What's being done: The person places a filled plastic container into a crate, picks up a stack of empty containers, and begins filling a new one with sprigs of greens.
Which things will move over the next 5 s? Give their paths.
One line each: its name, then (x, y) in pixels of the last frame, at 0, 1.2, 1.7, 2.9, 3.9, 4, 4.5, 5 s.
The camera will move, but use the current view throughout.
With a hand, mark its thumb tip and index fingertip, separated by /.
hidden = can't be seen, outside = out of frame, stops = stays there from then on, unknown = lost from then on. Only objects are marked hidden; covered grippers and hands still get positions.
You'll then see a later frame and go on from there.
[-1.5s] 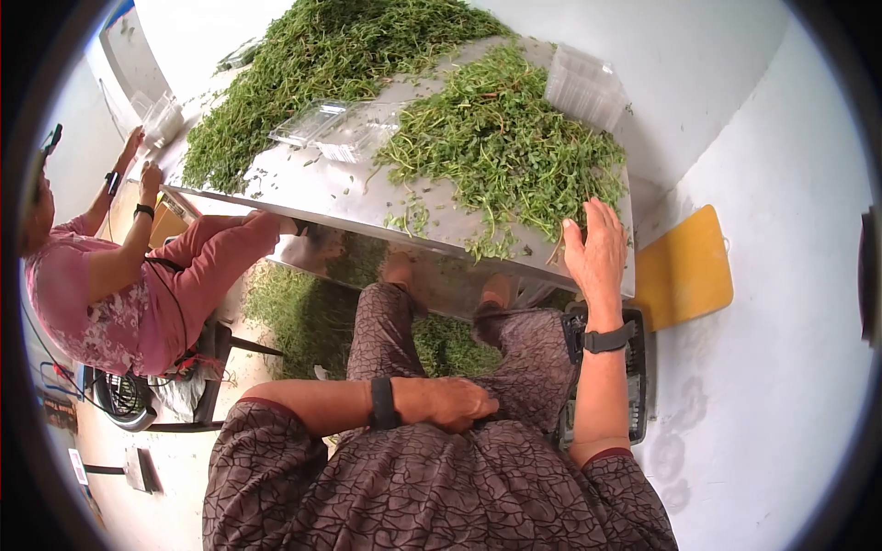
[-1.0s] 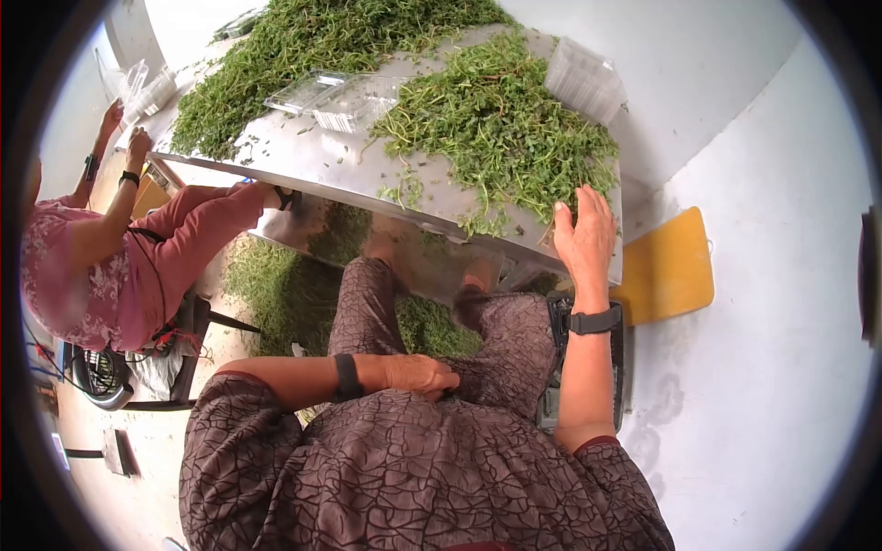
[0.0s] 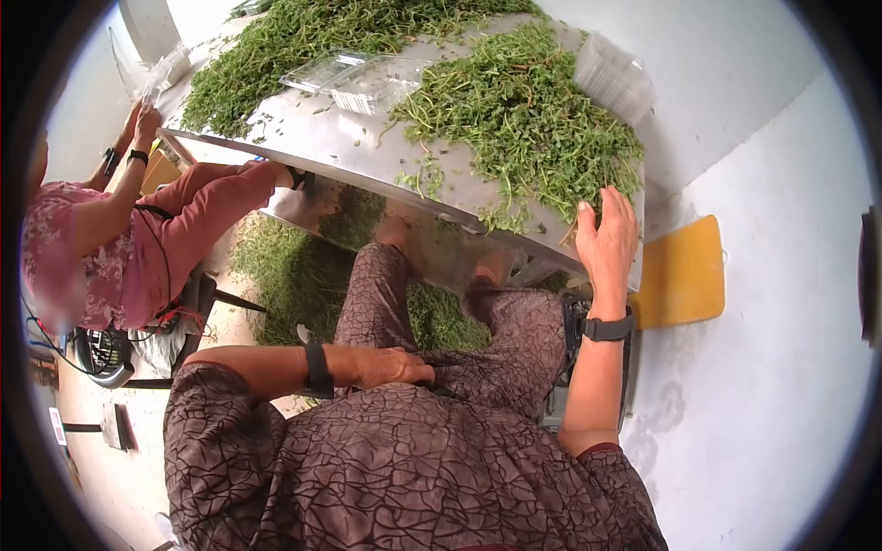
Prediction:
clear plastic clamshell container: (351, 83) (351, 83) (351, 83) (351, 83) (367, 88) (368, 87) (367, 87) (369, 72)
left hand: (406, 395)/(430, 384) (448, 389)/(472, 381) (460, 378)/(473, 377) (417, 120)/(423, 98) (387, 121)/(376, 90) (384, 122)/(377, 96) (363, 118)/(358, 112) (345, 109)/(347, 104)

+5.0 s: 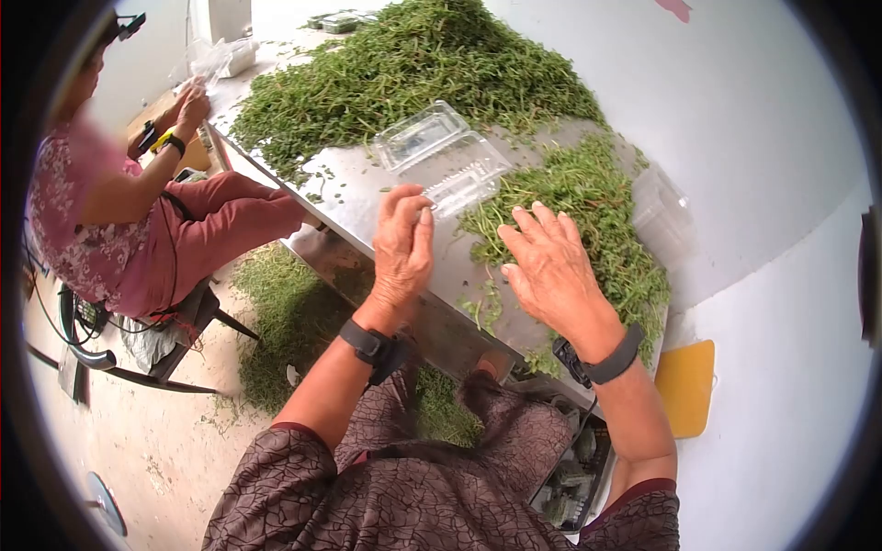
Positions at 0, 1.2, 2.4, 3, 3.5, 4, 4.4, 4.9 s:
clear plastic clamshell container: (444, 158) (467, 186) (456, 191) stops
left hand: (426, 212)/(428, 205) (435, 224)/(422, 181) (329, 480)/(341, 475) (425, 298)/(419, 289) (380, 411)/(377, 400) (305, 509)/(325, 516) (359, 468)/(362, 481) (424, 462)/(432, 468)
right hand: (512, 267)/(509, 229) (521, 420)/(512, 400) (496, 491)/(489, 496) (482, 485)/(477, 490) (492, 520)/(489, 525) (511, 507)/(509, 513) (526, 514)/(524, 520) (533, 515)/(531, 510)

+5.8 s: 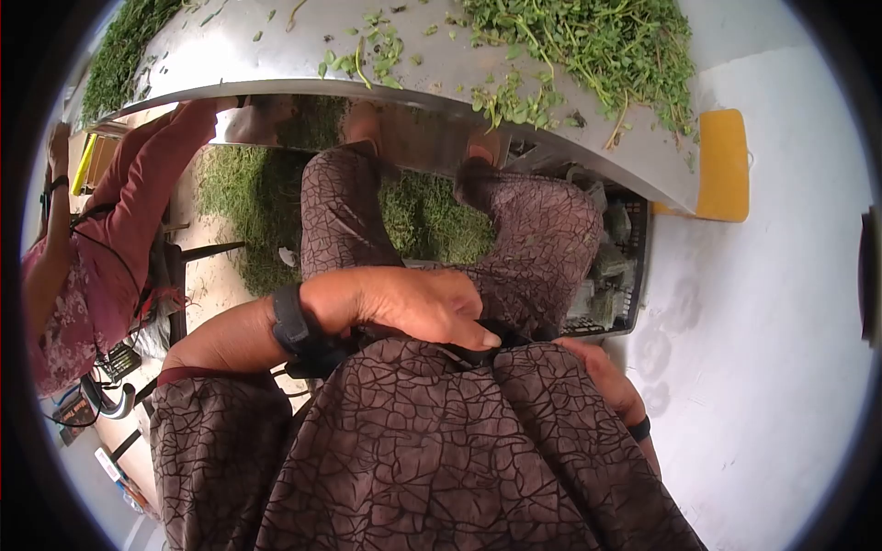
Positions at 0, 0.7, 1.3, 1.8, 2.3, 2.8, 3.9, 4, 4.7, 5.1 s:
leafy green sprig: hidden hidden hidden hidden hidden hidden (672, 19) (650, 12) outside outside
left hand: (494, 344)/(439, 337) (508, 355)/(460, 354) (464, 324)/(474, 315) (284, 5)/(307, 0) outside outside (288, 5)/outside (286, 1)/outside (295, 4)/outside (291, 6)/outside
right hand: (571, 363)/(551, 350) (577, 367)/(566, 361) (558, 353)/(543, 343) (611, 295)/(601, 288) (615, 260)/(605, 254) (659, 215)/(662, 198) (683, 20)/(683, 25) (658, 11)/(663, 10) outside unknown

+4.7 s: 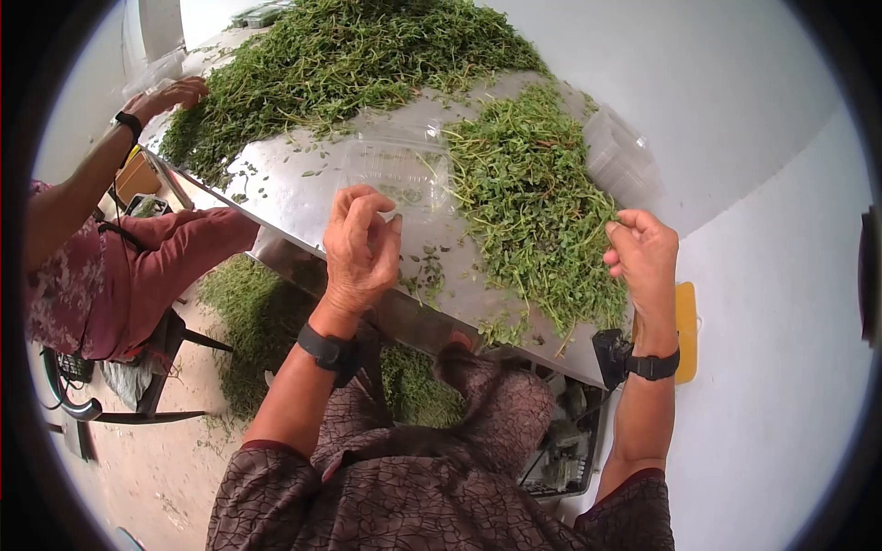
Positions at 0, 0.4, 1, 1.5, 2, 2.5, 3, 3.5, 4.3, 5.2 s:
leafy green sprig: (606, 229) (435, 173) (404, 185) (410, 185) (407, 188) (407, 186) (405, 185) (397, 186) (407, 186) (433, 194)
green sprig with reddish stem: hidden hidden hidden hidden hidden hidden hidden hidden (579, 310) (577, 339)
left hand: (391, 224)/(388, 208) (387, 223)/(385, 205) (383, 214)/(384, 179) (386, 214)/(389, 180) (381, 213)/(384, 193) (385, 213)/(387, 192) (382, 212)/(383, 193) (384, 218)/(380, 200) (384, 215)/(388, 190) (398, 223)/(416, 200)
right hand: (612, 222)/(610, 218) (491, 155)/(494, 145) (552, 294)/(560, 282) (538, 301)/(553, 289) (577, 292)/(578, 291) (563, 300)/(568, 298) (554, 317)/(570, 306) (584, 269)/(582, 270) (592, 297)/(592, 294) (597, 306)/(585, 307)

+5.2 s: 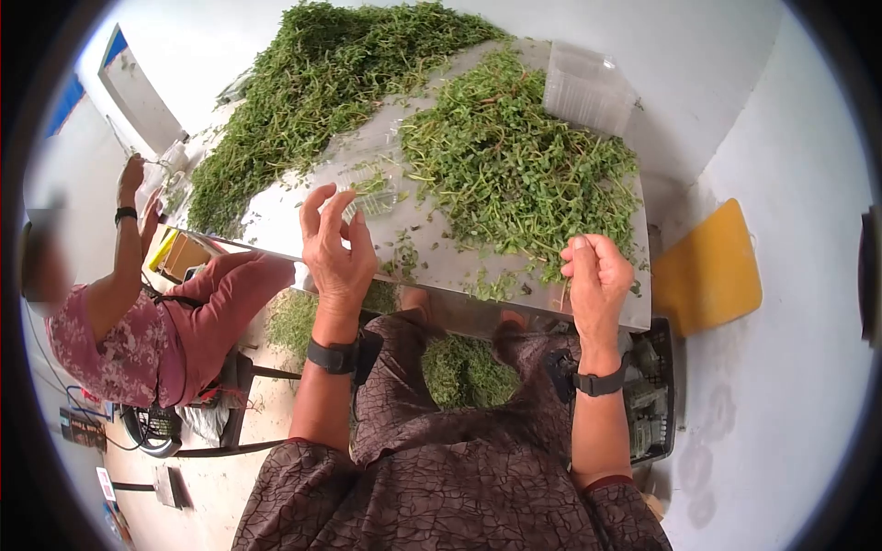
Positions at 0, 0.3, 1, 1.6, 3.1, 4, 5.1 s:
clear plastic clamshell container: (358, 176) (355, 178) (375, 196) (368, 220) (380, 304) (378, 296) (384, 312)
leafy green sprig: (369, 185) (362, 188) (382, 205) (373, 229) hidden hidden hidden
left hand: (352, 218)/(354, 195) (330, 208)/(317, 190) (364, 241)/(360, 221) (363, 274)/(363, 258) (340, 304)/(377, 283) (346, 296)/(386, 283) (354, 310)/(392, 285)
right hand: (576, 238)/(568, 243) (572, 240)/(564, 246) (567, 242)/(561, 247) (570, 238)/(561, 232) (608, 248)/(625, 232) (575, 169)/(583, 160) (533, 241)/(532, 216)

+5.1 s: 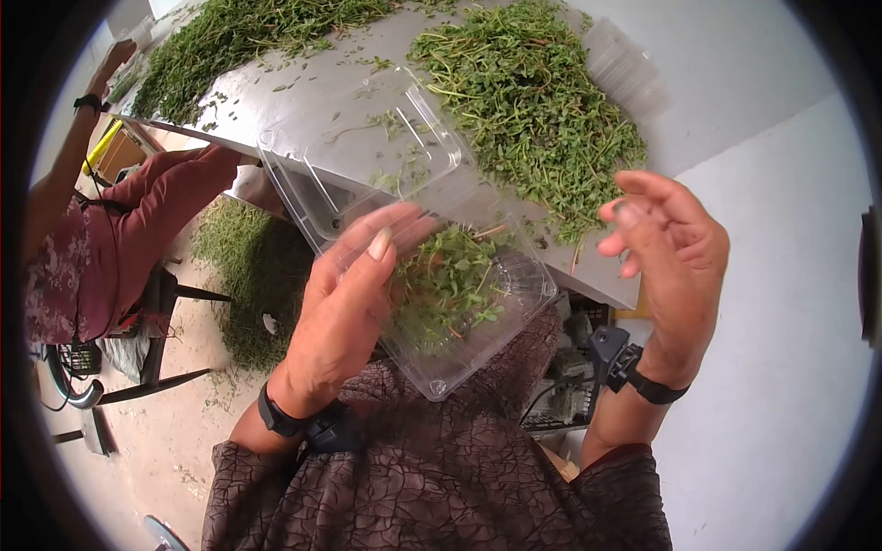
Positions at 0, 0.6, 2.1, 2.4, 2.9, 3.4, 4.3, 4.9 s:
clear plastic clamshell container: (411, 241) (409, 252) (379, 265) (395, 264) (396, 272) (379, 255) (357, 239) (334, 232)
left hand: (382, 234)/(414, 207) (366, 245)/(397, 221) (344, 257)/(391, 252) (365, 253)/(411, 250) (357, 261)/(404, 250) (336, 257)/(382, 248) (316, 249)/(359, 230) (297, 243)/(336, 224)
right hand: (627, 206)/(619, 179) (628, 279)/(635, 266) (607, 230)/(611, 236) (597, 245)/(598, 244) (557, 285)/(561, 271) (527, 302)/(530, 286) (597, 181)/(595, 161) (559, 144)/(562, 142)

